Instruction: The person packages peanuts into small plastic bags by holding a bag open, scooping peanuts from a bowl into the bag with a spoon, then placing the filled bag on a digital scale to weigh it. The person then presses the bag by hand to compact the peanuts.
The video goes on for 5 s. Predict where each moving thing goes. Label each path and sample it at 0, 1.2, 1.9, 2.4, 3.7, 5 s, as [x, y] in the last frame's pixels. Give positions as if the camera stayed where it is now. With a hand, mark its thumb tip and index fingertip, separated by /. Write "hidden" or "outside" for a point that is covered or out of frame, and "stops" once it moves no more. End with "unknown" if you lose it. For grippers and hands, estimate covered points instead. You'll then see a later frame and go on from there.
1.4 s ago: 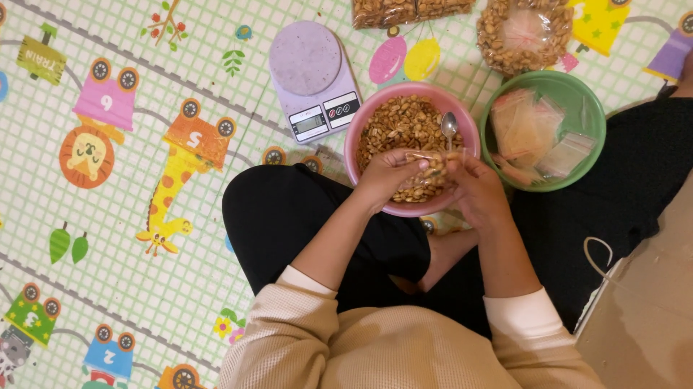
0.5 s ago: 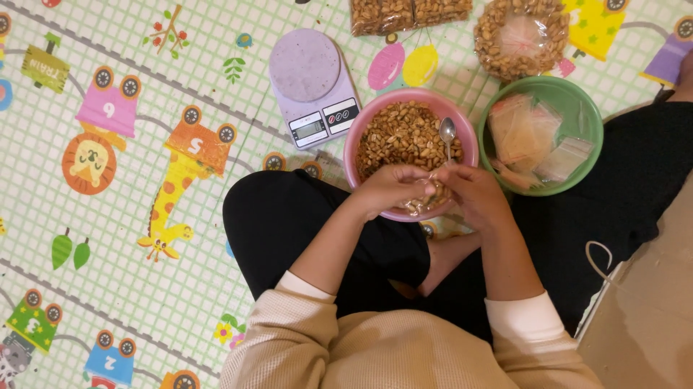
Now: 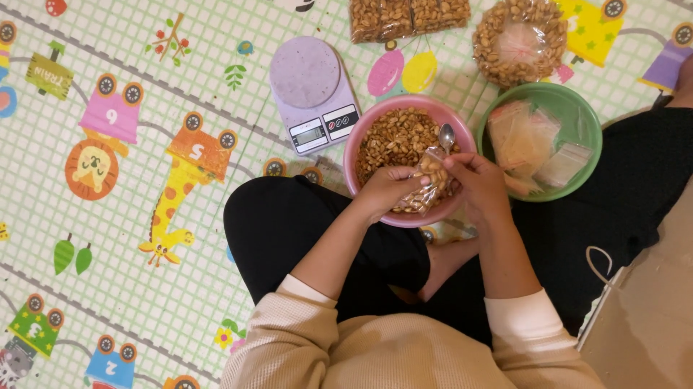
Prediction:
small plastic bag full of peanuts: [427, 183] [437, 99] outside stops
small clear zip bag: hidden hidden hidden hidden [516, 36] [408, 161]
left hand: [426, 180]/[423, 176] [402, 146]/[402, 135] [418, 154]/[423, 144] [418, 153]/[423, 142] [414, 157]/[419, 145] [397, 158]/[392, 156]
right hand: [446, 161]/[450, 158] [448, 94]/[451, 94] outside outside [537, 20]/[547, 16] [448, 157]/[450, 156]

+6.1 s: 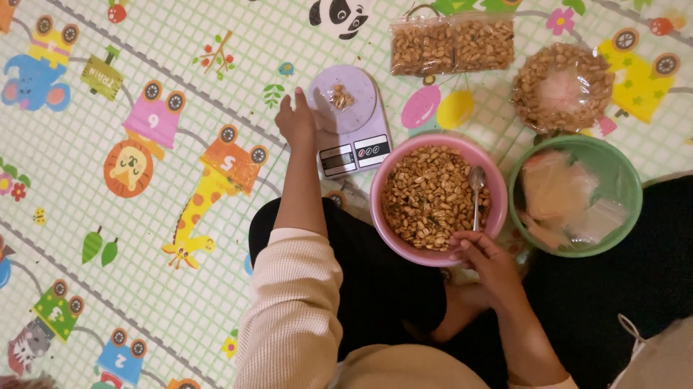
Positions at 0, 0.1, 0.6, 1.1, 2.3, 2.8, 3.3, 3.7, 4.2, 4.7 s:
small clear zip bag: [334, 99] [334, 99] [334, 99] [334, 99] [353, 111] [436, 244] [443, 251] [449, 251] stops
left hand: [299, 88]/[289, 98] [284, 94]/[280, 103] [279, 105]/[280, 112] [300, 112]/[295, 116] [344, 121]/[340, 113] [436, 253]/[431, 243] [450, 262]/[439, 258] [450, 259]/[445, 254] [449, 252]/[452, 258] [450, 265]/[449, 251]
right hand: [461, 242]/[454, 233] [461, 242]/[455, 233] [463, 240]/[457, 233] [464, 241]/[457, 233] [462, 240]/[457, 232] [457, 256]/[454, 247] [441, 256]/[445, 247] [450, 255]/[447, 249] [452, 254]/[452, 250] [469, 253]/[471, 250]

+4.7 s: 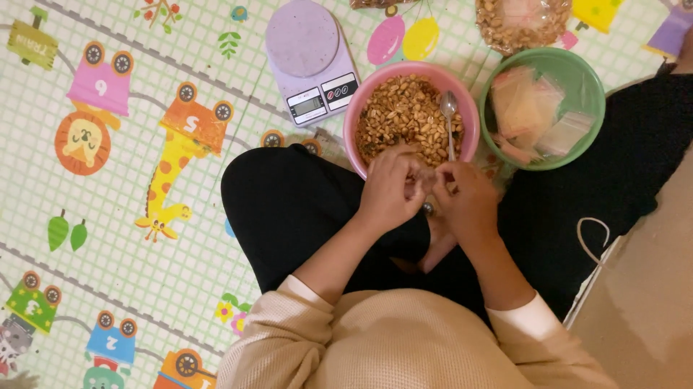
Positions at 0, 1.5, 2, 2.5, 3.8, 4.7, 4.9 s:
small clear zip bag: [426, 179] [437, 189] [380, 140] [345, 128] [344, 117] stops
metal spoon: [449, 122] [449, 122] [449, 122] [449, 122] [411, 143] [400, 146] [408, 128]
left hand: [422, 186]/[419, 171] [445, 197]/[439, 171] [392, 150]/[380, 120] [361, 132]/[344, 106] [354, 122]/[344, 97] stops
right hand: [440, 175]/[441, 171] [431, 195]/[450, 183] [459, 157]/[459, 145] [445, 156]/[460, 150] [430, 148]/[420, 145] [416, 150]/[410, 145] [433, 136]/[425, 129]

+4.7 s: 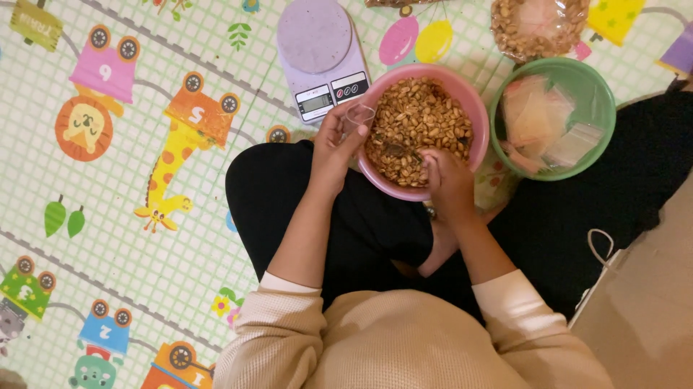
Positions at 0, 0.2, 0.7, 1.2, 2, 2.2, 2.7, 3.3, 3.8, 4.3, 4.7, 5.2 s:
metal spoon: [412, 152] [421, 135] [407, 145] [414, 139] [411, 147] [412, 154] [444, 154] [423, 151] [413, 147] [420, 150] [419, 141] [414, 147]
right hand: [428, 157]/[422, 152] [446, 144]/[438, 137] [428, 149]/[417, 147] [444, 142]/[435, 139] [445, 144]/[434, 144] [437, 148]/[430, 148] [462, 144]/[463, 146] [441, 148]/[429, 150] [431, 146]/[422, 144] [446, 144]/[438, 144] [442, 141]/[434, 142] [436, 142]/[428, 145]

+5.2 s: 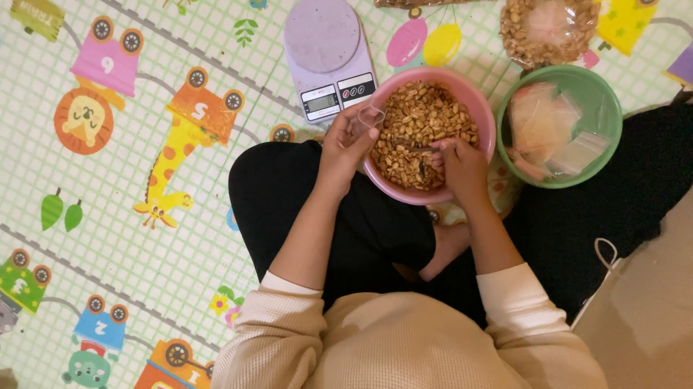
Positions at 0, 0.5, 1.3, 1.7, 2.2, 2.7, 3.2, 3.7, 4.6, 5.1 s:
small clear zip bag: [367, 121] [371, 124] [375, 128] [373, 125] [373, 126] [373, 126] [409, 147] [410, 147] [393, 124] [382, 120]
metal spoon: [419, 149] [420, 153] [432, 149] [423, 147] [431, 161] [430, 166] [478, 150] [447, 144] [443, 158] [423, 149]
left hand: [377, 131]/[366, 103] [386, 137]/[373, 102] [391, 142]/[378, 106] [387, 137]/[373, 103] [390, 138]/[376, 102] [388, 139]/[375, 104] [415, 165]/[416, 126] [422, 166]/[421, 123] [392, 132]/[399, 109] [394, 130]/[384, 100]
right hand: [441, 145]/[433, 148] [444, 149]/[434, 148] [465, 145]/[454, 144] [448, 143]/[440, 147] [449, 152]/[441, 158] [457, 153]/[448, 155] [530, 144]/[517, 143] [487, 139]/[475, 137] [475, 152]/[466, 155] [443, 155]/[435, 152]

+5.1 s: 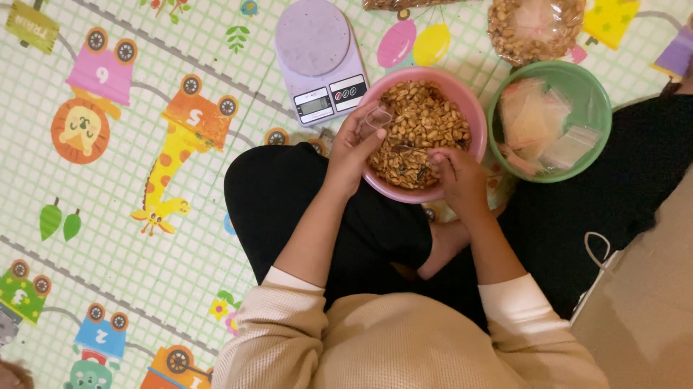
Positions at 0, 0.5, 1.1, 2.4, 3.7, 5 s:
small clear zip bag: [375, 121] [376, 123] [377, 124] [377, 125] [398, 144] [386, 136]
metal spoon: [417, 149] [411, 151] [410, 153] [421, 159] [442, 139] [450, 153]
left hand: [387, 131]/[376, 101] [388, 132]/[377, 103] [390, 132]/[379, 103] [390, 136]/[379, 104] [411, 162]/[408, 123] [386, 136]/[395, 115]
right hand: [437, 154]/[429, 151] [432, 153]/[427, 152] [429, 146]/[421, 149] [445, 139]/[433, 150] [479, 122]/[462, 134] [492, 156]/[476, 156]

